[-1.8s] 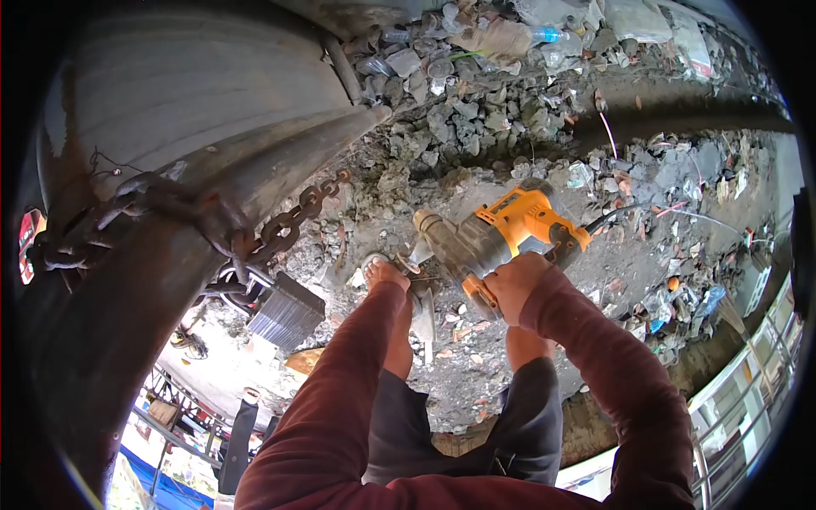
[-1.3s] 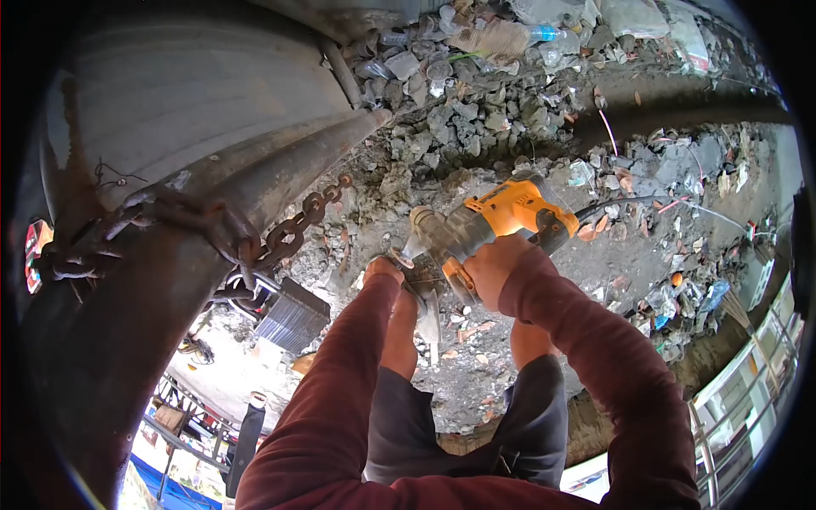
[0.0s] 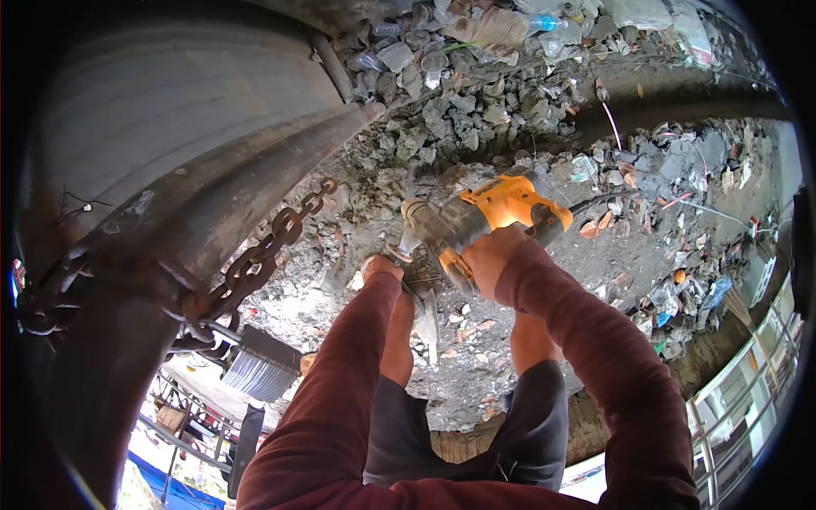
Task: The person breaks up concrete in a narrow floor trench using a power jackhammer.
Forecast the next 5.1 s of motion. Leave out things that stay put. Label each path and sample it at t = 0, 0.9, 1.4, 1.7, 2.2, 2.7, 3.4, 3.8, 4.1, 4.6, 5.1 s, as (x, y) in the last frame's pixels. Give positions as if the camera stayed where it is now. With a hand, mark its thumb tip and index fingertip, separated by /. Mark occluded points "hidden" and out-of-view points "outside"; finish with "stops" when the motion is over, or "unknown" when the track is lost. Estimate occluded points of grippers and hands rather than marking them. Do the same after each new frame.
orange and grey power jackhammer: (465, 224) (466, 266) (454, 281) (443, 248) (425, 244) (406, 266) (413, 304) (402, 304) (402, 293) (395, 288) (402, 305)
left hand: (395, 267)/(386, 265) (378, 282)/(373, 276) (381, 305)/(373, 299) (377, 293)/(370, 284) (371, 290)/(367, 283) (365, 295)/(357, 290) (363, 300)/(358, 289) (363, 305)/(355, 290) (369, 296)/(360, 282) (362, 295)/(350, 276) (362, 307)/(360, 302)
right hand: (484, 277)/(483, 269) (504, 322)/(495, 300) (475, 346)/(471, 334) (450, 311)/(450, 298) (443, 300)/(441, 283) (433, 313)/(432, 292) (423, 365)/(421, 351) (414, 370)/(413, 353) (403, 363)/(403, 346) (400, 354)/(401, 336) (419, 374)/(413, 352)

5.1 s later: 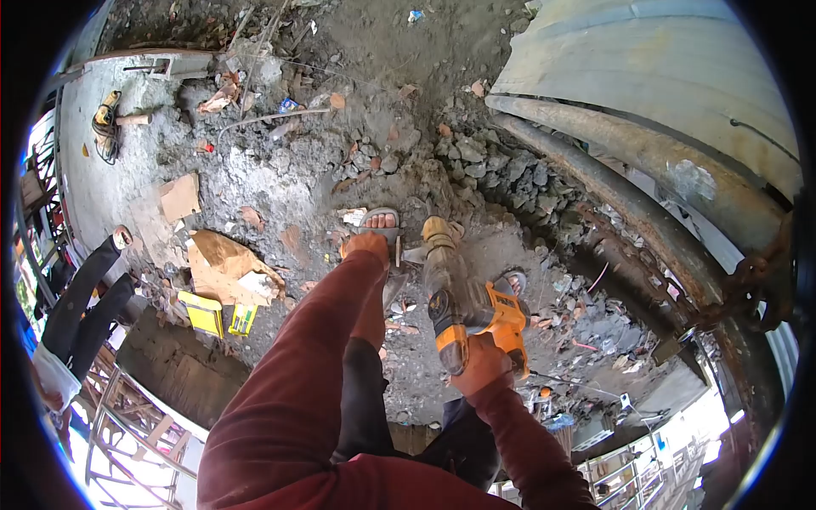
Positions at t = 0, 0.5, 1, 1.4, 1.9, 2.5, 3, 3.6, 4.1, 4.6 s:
orange and grey power jackhammer: (456, 296) (450, 308) (453, 312) (456, 309) (455, 309) (463, 289) (453, 266) (459, 286) (560, 357) (554, 339)
left hand: (383, 258)/(378, 250) (378, 260)/(376, 256) (385, 269)/(385, 265) (385, 269)/(385, 267) (385, 267)/(384, 264) (389, 249)/(388, 240) (386, 237)/(386, 225) (397, 244)/(387, 220) (489, 324)/(481, 314) (483, 315)/(479, 309)
right hand: (456, 367)/(467, 347) (446, 374)/(452, 359) (449, 376)/(454, 364) (452, 376)/(458, 364) (452, 368)/(459, 361) (467, 351)/(470, 338) (457, 325)/(461, 307) (463, 348)/(468, 327) (568, 419)/(577, 399) (562, 396)/(565, 384)

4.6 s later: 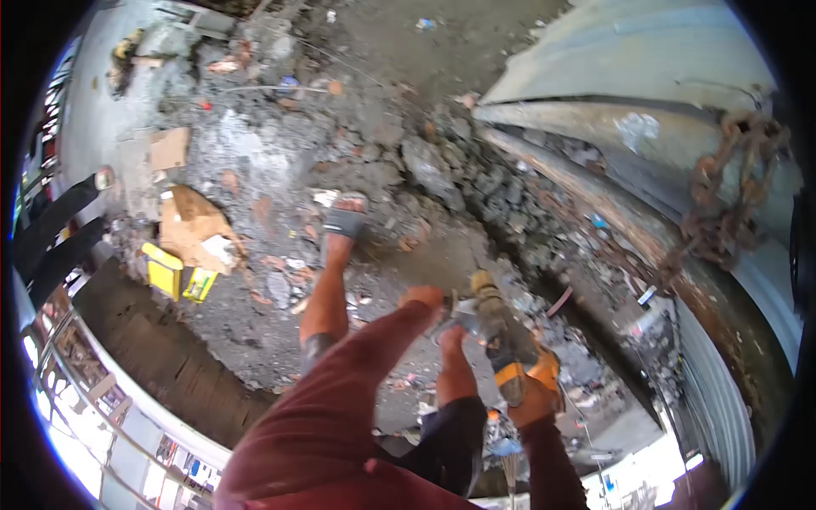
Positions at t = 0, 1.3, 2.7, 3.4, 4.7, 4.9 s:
orange and grey power jackhammer: (506, 339) (542, 260) (515, 335) (507, 353) (512, 281) (514, 315)
left hand: (436, 309)/(432, 304) (470, 289)/(463, 285) (460, 325)/(447, 316) (458, 339)/(450, 325) (468, 308)/(458, 296) (464, 326)/(453, 312)
right hand: (511, 398)/(515, 385) (570, 291)/(576, 270) (536, 390)/(543, 377) (510, 408)/(518, 388) (535, 311)/(541, 300) (531, 368)/(537, 362)

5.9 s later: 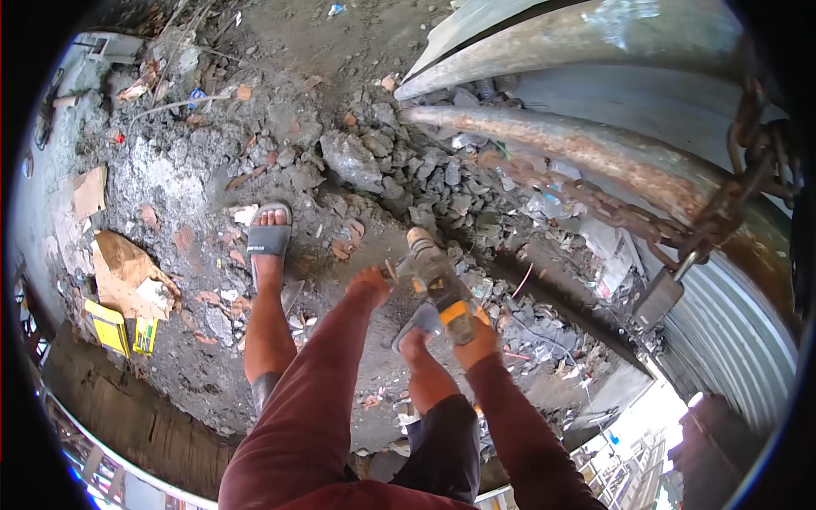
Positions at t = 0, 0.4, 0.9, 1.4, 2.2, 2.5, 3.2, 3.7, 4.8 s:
orange and grey power jackhammer: (440, 282) (468, 343) (454, 276) (466, 364) hidden hidden hidden hidden hidden
left hand: (388, 289)/(375, 274) (409, 329)/(399, 318) (387, 269)/(375, 260) (353, 346)/(346, 325) unknown
right hand: (456, 336)/(461, 324) (482, 403)/(490, 388) (469, 322)/(476, 312) (491, 444)/(503, 421) unknown

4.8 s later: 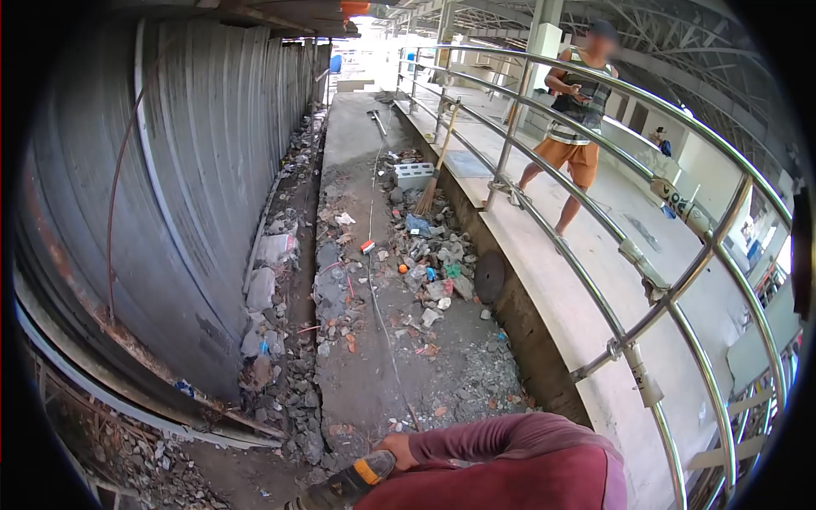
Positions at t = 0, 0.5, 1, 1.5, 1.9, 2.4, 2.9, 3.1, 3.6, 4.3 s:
orange and grey power jackhammer: (337, 491) (348, 489) (360, 480) (360, 478) (359, 473) (349, 471) (375, 470) hidden hidden hidden
left hand: (345, 473)/(330, 479) (355, 460)/(339, 464) (361, 451)/(345, 453) (365, 447)/(348, 448) (364, 444)/(347, 444) (367, 452)/(350, 453) (386, 428)/(367, 423) (399, 410)/(379, 405) (416, 379)/(395, 376) (413, 399)/(393, 394)
right hand: (387, 477)/(373, 465) (395, 478)/(382, 468) (397, 476)/(385, 465) (396, 475)/(387, 464) (393, 473)/(383, 462) (395, 456)/(384, 447) (404, 475)/(398, 464) (412, 462)/(414, 454) (441, 427)/(443, 421) (442, 435)/(442, 428)

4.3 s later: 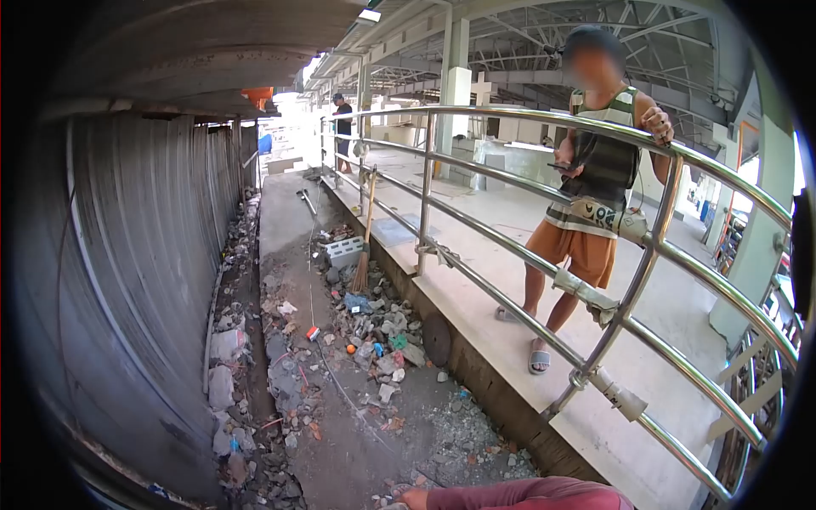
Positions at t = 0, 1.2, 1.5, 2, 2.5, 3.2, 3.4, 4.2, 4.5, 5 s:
left hand: (356, 488)/(341, 485) outside outside outside outside outside unknown
right hand: outside/(398, 508) outside outside outside outside outside outside outside outside outside

